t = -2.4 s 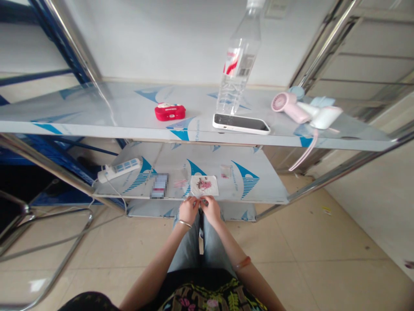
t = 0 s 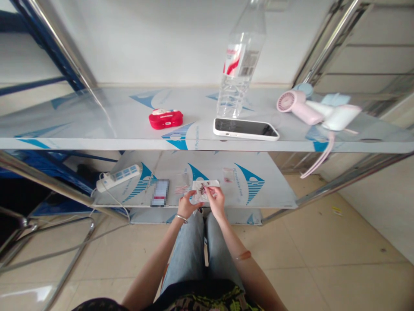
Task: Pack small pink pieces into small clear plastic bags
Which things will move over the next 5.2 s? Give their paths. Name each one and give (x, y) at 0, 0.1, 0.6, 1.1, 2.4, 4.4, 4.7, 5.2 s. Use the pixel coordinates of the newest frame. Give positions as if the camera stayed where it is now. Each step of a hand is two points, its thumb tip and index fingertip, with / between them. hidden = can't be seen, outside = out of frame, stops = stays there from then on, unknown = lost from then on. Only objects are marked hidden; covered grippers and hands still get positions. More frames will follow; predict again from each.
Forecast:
right hand: (207, 189)/(207, 189) (204, 190)/(204, 191) (205, 190)/(205, 189) (208, 196)/(207, 196) (202, 188)/(201, 188) (207, 198)/(206, 198) (206, 191)/(205, 191) (206, 187)/(205, 187)

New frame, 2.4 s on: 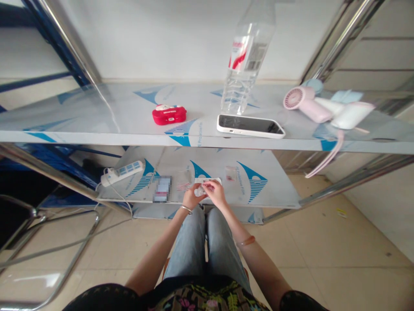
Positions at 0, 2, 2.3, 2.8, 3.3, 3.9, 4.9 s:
right hand: (204, 184)/(203, 185) (208, 195)/(207, 195) (207, 188)/(207, 189) (208, 185)/(206, 185) (207, 192)/(206, 193) (206, 184)/(205, 184) (204, 191)/(204, 191)

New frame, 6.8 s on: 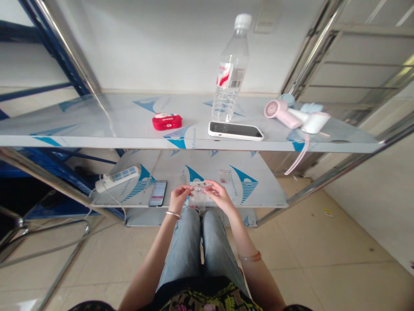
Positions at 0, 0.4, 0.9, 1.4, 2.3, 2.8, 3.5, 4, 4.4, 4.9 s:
small clear plastic bag: (198, 193) (197, 194) (198, 194) (199, 197) (195, 228) (196, 244) (204, 236) (204, 237) (208, 238) (208, 239)
left hand: (194, 187)/(193, 189) (192, 188)/(189, 189) (192, 189)/(191, 191) (197, 193)/(195, 195) (193, 223)/(190, 223) (197, 239)/(198, 238) (204, 229)/(206, 228) (206, 233)/(208, 231) stops
right hand: (205, 191)/(204, 183) (205, 190)/(203, 190) (205, 190)/(204, 191) (203, 193)/(202, 194) (200, 222)/(201, 221) (201, 238)/(201, 234) (209, 227)/(209, 223) (206, 233)/(210, 231) (213, 230)/(211, 226) (216, 229)/(208, 228)

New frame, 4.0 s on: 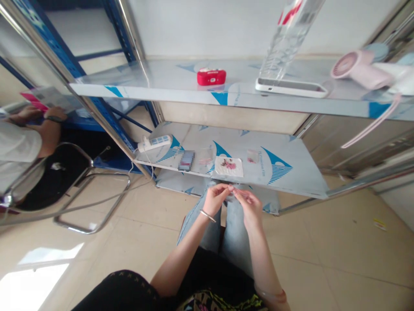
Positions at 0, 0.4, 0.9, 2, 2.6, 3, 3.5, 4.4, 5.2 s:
small clear plastic bag: (230, 193) (233, 196) (233, 197) (254, 159) stops
small clear plastic bag: hidden hidden hidden hidden hidden (207, 155) (207, 156) (229, 186) (229, 186)
left hand: (234, 188)/(234, 190) (232, 187)/(233, 191) (230, 189)/(231, 193) (247, 165)/(248, 163) (232, 165)/(236, 161) (212, 167)/(213, 163) (207, 161)/(209, 159) (228, 186)/(230, 181) (229, 188)/(229, 189)
right hand: (233, 190)/(235, 192) (240, 190)/(236, 189) (242, 191)/(233, 190) (258, 164)/(255, 164) (254, 162)/(258, 159) (238, 184)/(236, 180) (236, 184)/(234, 181) (231, 183)/(227, 185) (231, 183)/(231, 193)

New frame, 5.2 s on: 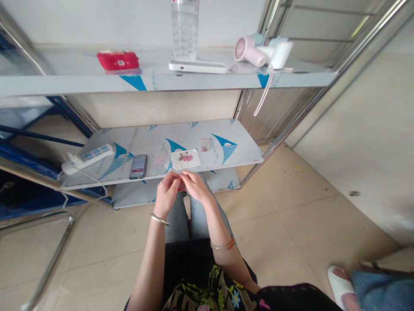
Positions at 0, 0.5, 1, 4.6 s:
small clear plastic bag: (180, 177) (179, 176) (181, 176) (176, 190)
left hand: (179, 179)/(181, 180) (174, 177)/(177, 179) (180, 178)/(182, 177) (182, 195)/(180, 183)
right hand: (181, 174)/(183, 184) (180, 181)/(182, 188) (186, 174)/(183, 171) unknown

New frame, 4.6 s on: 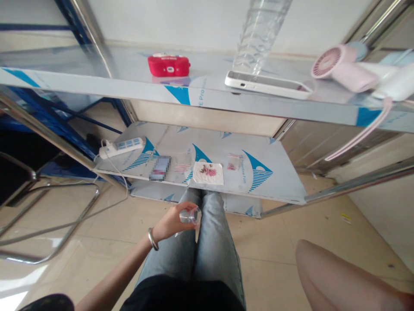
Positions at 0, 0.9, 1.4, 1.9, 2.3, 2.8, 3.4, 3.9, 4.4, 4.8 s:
small clear plastic bag: (190, 216) (198, 215) (194, 212) (193, 181) (198, 173) (201, 172) (201, 170) (200, 170) (199, 170) (197, 171)
left hand: (196, 226)/(196, 209) (207, 225)/(207, 206) (204, 221)/(204, 202) (200, 183)/(196, 174) (202, 176)/(200, 169) (206, 178)/(203, 170) (203, 175)/(201, 166) (204, 173)/(203, 166) (201, 172)/(204, 168) (193, 168)/(200, 167)

